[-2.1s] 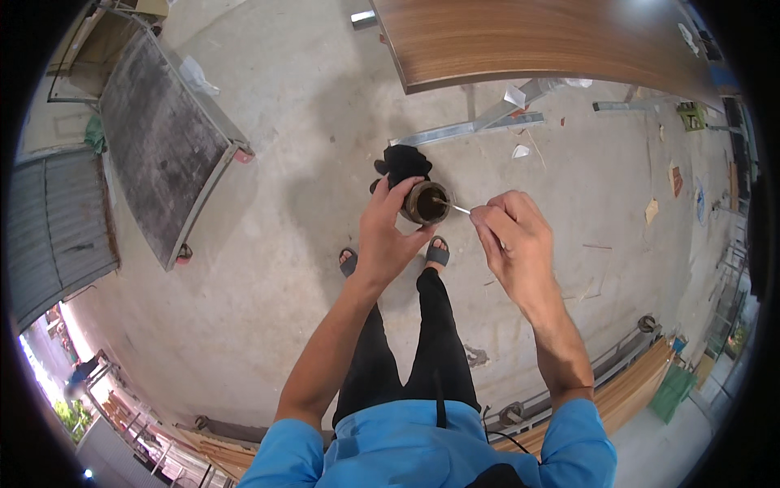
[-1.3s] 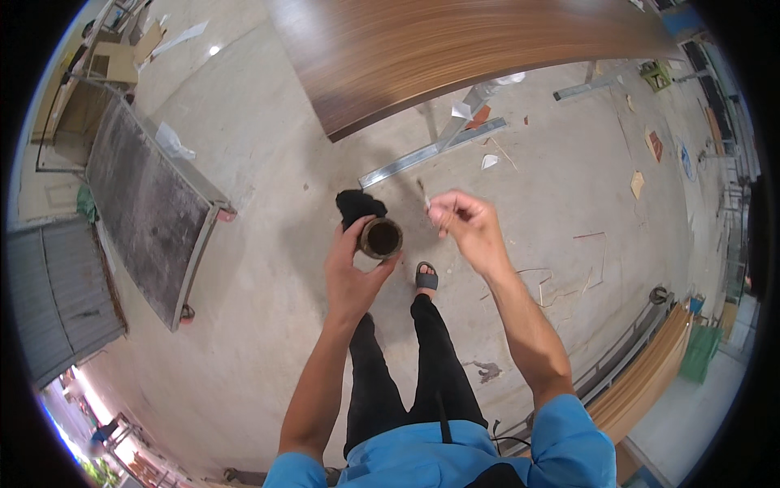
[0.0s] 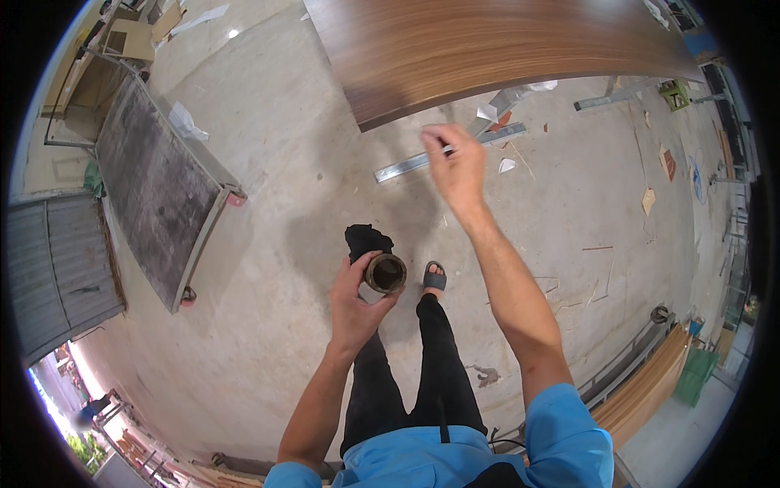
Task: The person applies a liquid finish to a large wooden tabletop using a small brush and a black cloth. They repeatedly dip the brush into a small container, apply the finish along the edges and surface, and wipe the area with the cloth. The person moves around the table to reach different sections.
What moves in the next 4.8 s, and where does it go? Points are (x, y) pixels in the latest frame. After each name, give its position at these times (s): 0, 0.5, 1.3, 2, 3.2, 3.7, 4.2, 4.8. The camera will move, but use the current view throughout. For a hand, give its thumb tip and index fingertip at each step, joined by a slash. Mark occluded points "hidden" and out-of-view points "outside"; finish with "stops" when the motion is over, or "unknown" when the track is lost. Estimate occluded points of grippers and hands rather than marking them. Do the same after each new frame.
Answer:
small glass jar: (385, 273) (368, 281) (359, 285) (364, 281) (372, 278) stops
small thin brush: (422, 132) (390, 142) (403, 129) (382, 140) (510, 102) (508, 96) (518, 97) (569, 88)
black cloth: (367, 239) (347, 246) (339, 250) (344, 247) (357, 245) stops
left hand: (399, 289)/(380, 256) (381, 295)/(359, 259) (371, 299)/(351, 264) (375, 296)/(356, 261) (387, 292)/(367, 257) stops
right hand: (437, 134)/(437, 128) (400, 150)/(400, 143) (405, 149)/(404, 142) (400, 150)/(399, 143) (512, 112)/(512, 108) (523, 108)/(524, 103) (532, 107)/(534, 103) (567, 96)/(568, 94)

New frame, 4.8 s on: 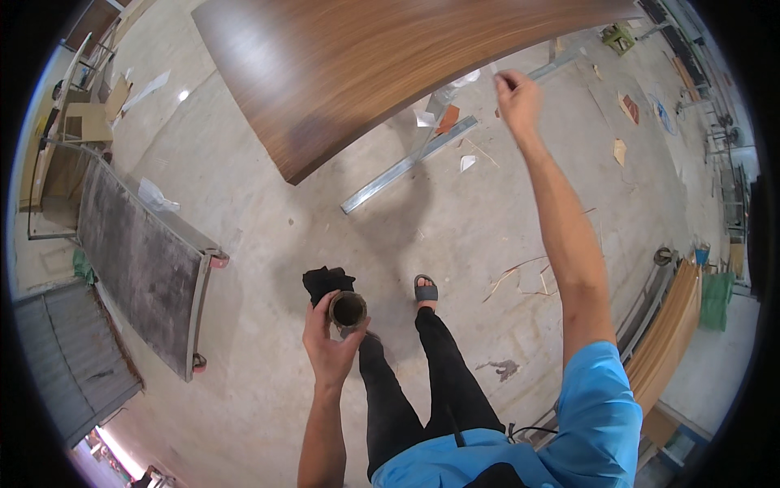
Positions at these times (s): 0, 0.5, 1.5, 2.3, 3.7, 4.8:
small glass jar: (347, 310) (346, 315) (327, 323) stops
small thin brush: (495, 71) (353, 164) (413, 123) (372, 147) (328, 183) (332, 182)
black cloth: (325, 281) (323, 287) (302, 298) (298, 300) stops
left hand: (366, 320)/(339, 292) (361, 324)/(334, 298) (344, 332)/(315, 307) (341, 333)/(311, 308) (336, 337)/(306, 317) (337, 336)/(306, 314)
right hand: (495, 79)/(495, 77) (365, 172)/(364, 165) (415, 134)/(416, 127) (377, 161)/(378, 154) (340, 190)/(341, 184) (342, 190)/(342, 184)

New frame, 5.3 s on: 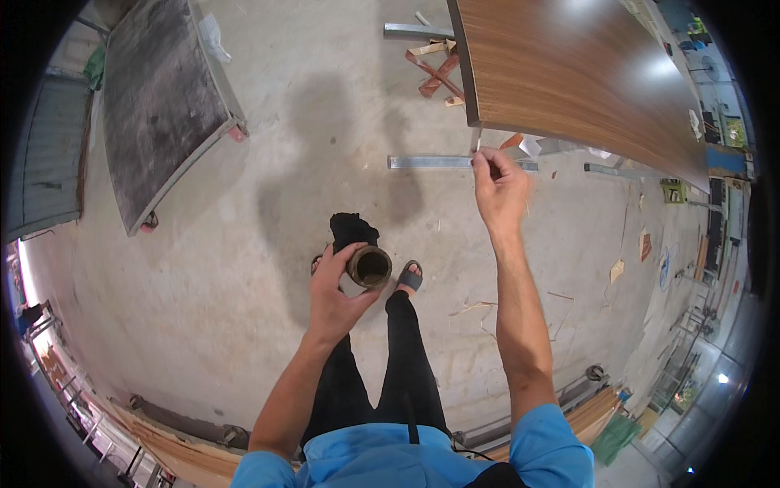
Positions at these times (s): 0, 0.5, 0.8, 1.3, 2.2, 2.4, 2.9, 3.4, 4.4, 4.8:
small glass jar: (369, 267) (368, 268) (336, 265) (294, 211) (302, 69) (296, 53) (291, 47) stops
small thin brush: (478, 143) (475, 142) (478, 143) (443, 240) (437, 148) (454, 151) (457, 145) (456, 132) (453, 120) (458, 124)
black cloth: (352, 228) (349, 229) (319, 227) (293, 171) (334, 49) (332, 37) stops
left hand: (379, 286)/(363, 246) (377, 285)/(361, 245) (350, 282)/(329, 242) (308, 235)/(298, 187) (289, 89)/(323, 57) (283, 74)/(319, 45) (277, 66)/(315, 39) (278, 65)/(318, 40) (277, 63)/(318, 35) (277, 62)/(317, 34)
right hand: (479, 155)/(478, 151) (474, 156)/(474, 154) (475, 159)/(476, 156) (440, 253)/(441, 252) (421, 149)/(426, 149) (435, 147)/(440, 150) (443, 139)/(447, 142) (440, 137)/(442, 137) (438, 109)/(441, 113) (444, 115)/(445, 120)

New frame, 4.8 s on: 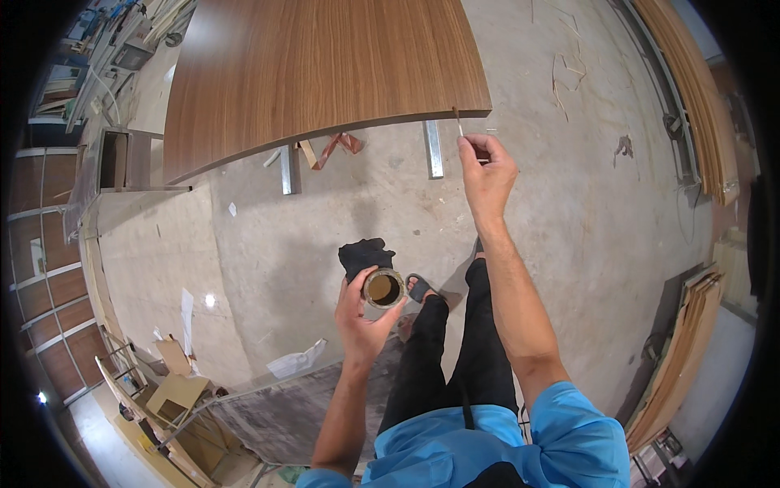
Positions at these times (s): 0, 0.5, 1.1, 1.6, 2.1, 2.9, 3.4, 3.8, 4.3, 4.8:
small glass jar: (384, 288) (380, 290) (376, 293) (371, 294) (361, 300) (364, 294) (381, 283) (398, 268) (458, 237) (481, 231)
small thin brush: (459, 127) (426, 129) (442, 127) (429, 127) (383, 134) (473, 123) (505, 124) (501, 80) (469, 41) (475, 51)
black cloth: (364, 255) (360, 257) (355, 261) (350, 264) (339, 270) (345, 263) (365, 249) (380, 232) (432, 205) (451, 201)
left hand: (399, 300)/(371, 267) (399, 302)/(370, 270) (395, 304)/(365, 274) (390, 305)/(361, 276) (381, 309)/(350, 283) (385, 303)/(354, 276) (399, 294)/(372, 262) (417, 279)/(389, 245) (483, 242)/(443, 221) (504, 236)/(465, 215)
right hand: (453, 140)/(455, 138) (441, 142)/(436, 142) (436, 141)/(435, 141) (420, 140)/(420, 141) (376, 144)/(377, 143) (464, 137)/(458, 135) (504, 137)/(499, 135) (512, 88)/(512, 84) (483, 46)/(481, 43) (487, 52)/(485, 48)

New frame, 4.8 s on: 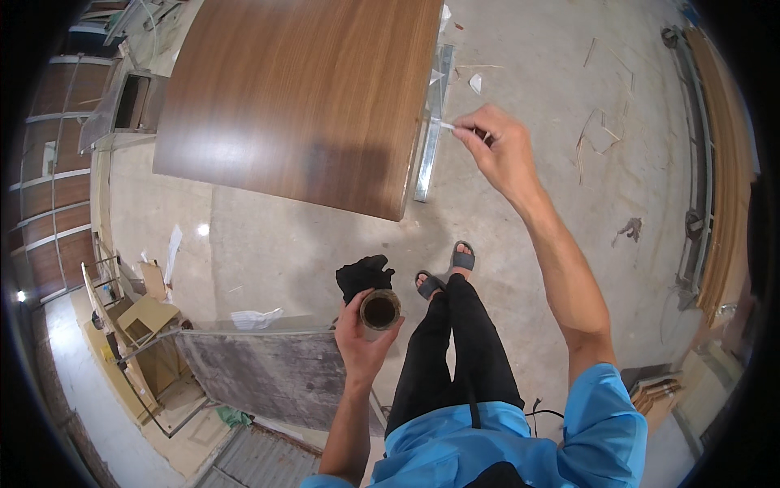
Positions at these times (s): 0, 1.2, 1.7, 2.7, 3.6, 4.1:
small glass jar: (379, 310) (432, 301) (448, 288) (457, 281) (457, 288) (452, 291)
small thin brush: (444, 124) (443, 82) (446, 64) (432, 138) (423, 201) (440, 76)
black cloth: (363, 274) (405, 267) (425, 252) (428, 247) (428, 259) (426, 258)
left hand: (401, 321)/(371, 291) (454, 307)/(417, 281) (470, 295)/(436, 267) (474, 292)/(442, 262) (474, 298)/(441, 271) (469, 301)/(439, 273)
right hand: (458, 128)/(458, 122) (450, 95)/(449, 91) (457, 64)/(453, 61) (449, 129)/(446, 125) (444, 194)/(440, 190) (456, 72)/(454, 72)

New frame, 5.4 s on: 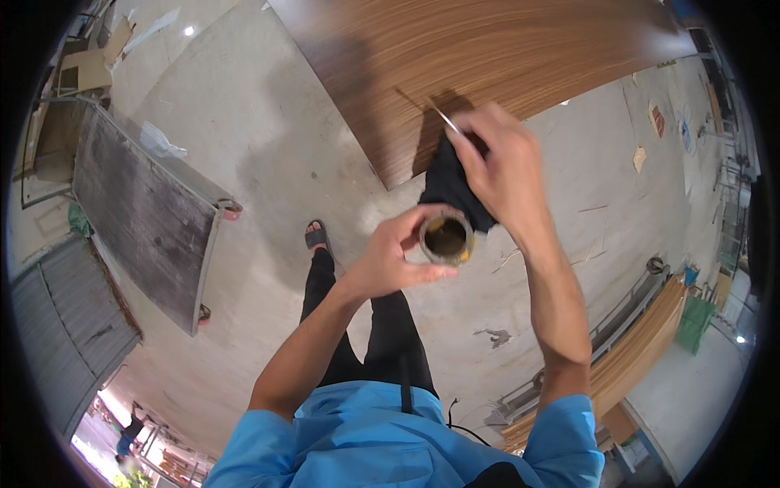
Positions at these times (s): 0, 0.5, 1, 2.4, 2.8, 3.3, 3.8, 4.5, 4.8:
small glass jar: (446, 238) (494, 289) (480, 306) (600, 250) (570, 261) (590, 269) (578, 291) (397, 394) (296, 456)
small thin brush: (446, 120) (503, 161) (566, 202) (624, 218) (596, 227) (605, 243) (586, 261) (372, 379) (267, 446)
black cloth: (455, 181) (503, 224) (495, 240) (617, 174) (590, 193) (611, 210) (611, 154) (582, 73) hidden
left hand: (449, 276)/(453, 216) (485, 314)/(499, 260) (466, 324)/(491, 269) (598, 289)/(609, 199) (574, 298)/(579, 217) (588, 305)/(601, 241) (576, 323)/(590, 262) (439, 407)/(382, 368) (334, 463)/(269, 428)
right hand: (457, 140)/(460, 135) (511, 177)/(513, 171) (547, 212)/(545, 212) (635, 228)/(637, 219) (598, 232)/(606, 219) (619, 234)/(614, 221) (626, 153)/(614, 153) (585, 71)/(583, 73) (274, 355)/(270, 343)

